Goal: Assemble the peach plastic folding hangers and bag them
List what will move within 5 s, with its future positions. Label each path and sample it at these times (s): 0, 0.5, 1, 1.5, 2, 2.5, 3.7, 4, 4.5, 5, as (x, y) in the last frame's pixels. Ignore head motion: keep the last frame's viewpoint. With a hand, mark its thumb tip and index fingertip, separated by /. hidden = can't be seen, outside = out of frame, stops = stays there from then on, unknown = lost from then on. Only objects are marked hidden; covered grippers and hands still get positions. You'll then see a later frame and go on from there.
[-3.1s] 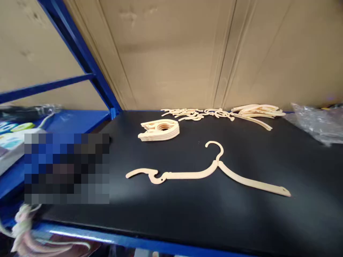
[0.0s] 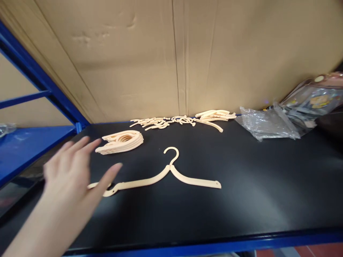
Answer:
peach folding hanger: (169, 168) (124, 185) (163, 169) (161, 164) (157, 160) (158, 160) (156, 157) stops
peach notched hanger end piece: hidden hidden (213, 146) (212, 147) (207, 147) (212, 140) (202, 153) (202, 156) stops
left hand: (127, 162)/(115, 140) (217, 182)/(215, 167) (211, 187)/(215, 184) (200, 174)/(204, 172) (205, 172)/(196, 168) (202, 165)/(199, 162) (197, 160)/(195, 157) (197, 161)/(196, 160) (201, 160)/(197, 162) (200, 161)/(196, 162)

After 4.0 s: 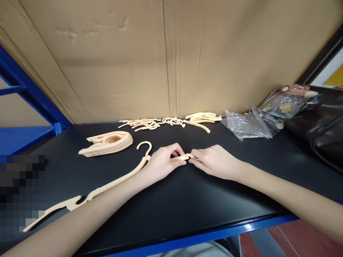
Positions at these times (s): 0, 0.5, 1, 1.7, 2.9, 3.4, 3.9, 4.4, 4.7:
peach folding hanger: (145, 159) (146, 159) (146, 158) (146, 158) (149, 158) (190, 164) (187, 172) (194, 182) (194, 179)
peach notched hanger end piece: (190, 156) (191, 156) (191, 157) (190, 159) (198, 160) (209, 149) (219, 139) (210, 142) (209, 143)
left hand: (185, 161)/(185, 159) (189, 160)/(185, 161) (188, 160)/(185, 162) (189, 161)/(185, 162) (189, 162)/(190, 162) (190, 168)/(193, 165) (163, 163)/(146, 152) (180, 179)/(159, 154) (183, 183)/(159, 155)
right hand: (191, 159)/(198, 162) (191, 160)/(198, 163) (191, 162)/(198, 163) (189, 170)/(197, 164) (193, 165)/(199, 163) (212, 152)/(214, 157) (220, 147)/(220, 151) (221, 164)/(215, 154) (218, 164)/(216, 156)

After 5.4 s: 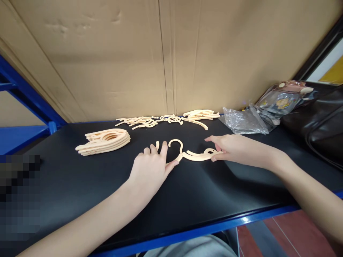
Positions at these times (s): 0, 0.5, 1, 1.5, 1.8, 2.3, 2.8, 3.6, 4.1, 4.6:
peach folding hanger: (182, 155) (182, 153) (183, 154) (192, 158) (190, 153) (189, 154) (198, 171) (202, 179) (138, 125) hidden
left hand: (175, 161)/(163, 143) (172, 163)/(176, 151) (173, 167)/(183, 155) (179, 166)/(189, 162) (184, 176)/(201, 169) (180, 176)/(201, 176) (201, 188)/(196, 155) (198, 199)/(202, 168) (145, 130)/(144, 120) unknown
right hand: (212, 155)/(207, 146) (210, 159)/(212, 161) (211, 155)/(211, 158) (208, 153)/(201, 145) (203, 153)/(199, 142) (202, 154)/(196, 147) (200, 156)/(196, 149) (199, 160)/(196, 146) (203, 154)/(200, 143) (203, 155)/(199, 143)

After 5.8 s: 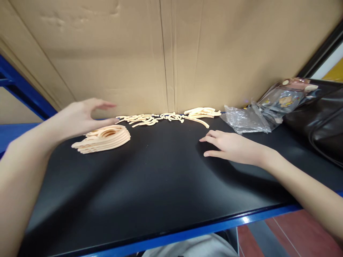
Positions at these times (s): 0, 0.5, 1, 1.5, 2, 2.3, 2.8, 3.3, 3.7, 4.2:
left hand: (115, 120)/(113, 109) (177, 154)/(180, 148) (179, 158)/(183, 150) (178, 156)/(183, 150) (178, 157)/(182, 150) (177, 157)/(182, 150) (178, 157)/(182, 150) (171, 133)/(170, 126) (174, 127)/(174, 123) (167, 124)/(168, 125)
right hand: (205, 154)/(200, 142) (204, 154)/(200, 143) (204, 154)/(200, 143) (205, 147)/(201, 139) (218, 126)/(216, 119) (218, 129)/(217, 120) (207, 128)/(204, 121) (201, 134)/(197, 128) stops

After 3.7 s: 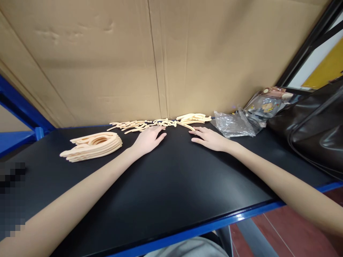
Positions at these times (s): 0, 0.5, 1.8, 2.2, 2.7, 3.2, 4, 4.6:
peach hanger hook: hidden (167, 168) (167, 168) (167, 168) (167, 168) (167, 168) (160, 161) (166, 166)
peach curved hanger arm: (186, 126) (187, 127) (190, 135) (177, 144) stops
peach curved hanger arm: hidden hidden (195, 125) (191, 128) (186, 138) stops
peach notched hanger end piece: hidden hidden (161, 152) (167, 157) (168, 162) (167, 154) (161, 146) (163, 149)
peach notched hanger end piece: hidden hidden (155, 146) (161, 152) (161, 156) hidden hidden (154, 150)
left hand: (166, 133)/(166, 129) (159, 131)/(160, 131) (154, 140)/(158, 136) (161, 143)/(164, 140) (165, 149)/(168, 148) (172, 161)/(176, 153) (161, 148)/(167, 142) (166, 150)/(168, 147)
right hand: (192, 140)/(189, 133) (192, 141)/(189, 133) (192, 145)/(199, 146) (193, 136)/(190, 126) (187, 146)/(183, 139) (184, 150)/(179, 141) (179, 169)/(173, 159) (175, 178)/(173, 168)

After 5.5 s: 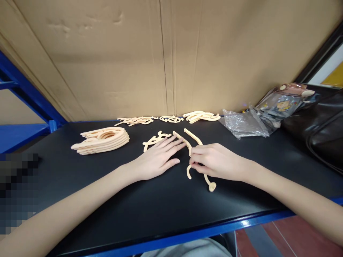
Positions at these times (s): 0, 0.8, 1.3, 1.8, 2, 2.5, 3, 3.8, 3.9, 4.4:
peach hanger hook: (203, 173) (191, 164) (191, 164) (191, 163) (191, 163) (195, 150) (188, 165) (198, 152) (198, 152) (190, 148)
peach curved hanger arm: (184, 141) (175, 147) (174, 147) (177, 147) (173, 140) (169, 144) (178, 157) (174, 154) (173, 156) (175, 161)
left hand: (180, 161)/(187, 145) (167, 155)/(180, 145) (172, 152)/(177, 144) (170, 143)/(173, 137) (173, 144)/(173, 133) (175, 146)/(174, 145) (181, 159)/(183, 156) (181, 157)/(180, 152) (182, 157)/(177, 155) (185, 165)/(185, 155)
right hand: (193, 164)/(196, 168) (192, 162)/(188, 161) (190, 163)/(185, 159) (190, 163)/(185, 161) (189, 163)/(187, 162) (192, 151)/(184, 146) (189, 161)/(182, 161) (191, 145)/(186, 145) (191, 144)/(187, 146) (191, 147)/(183, 139)

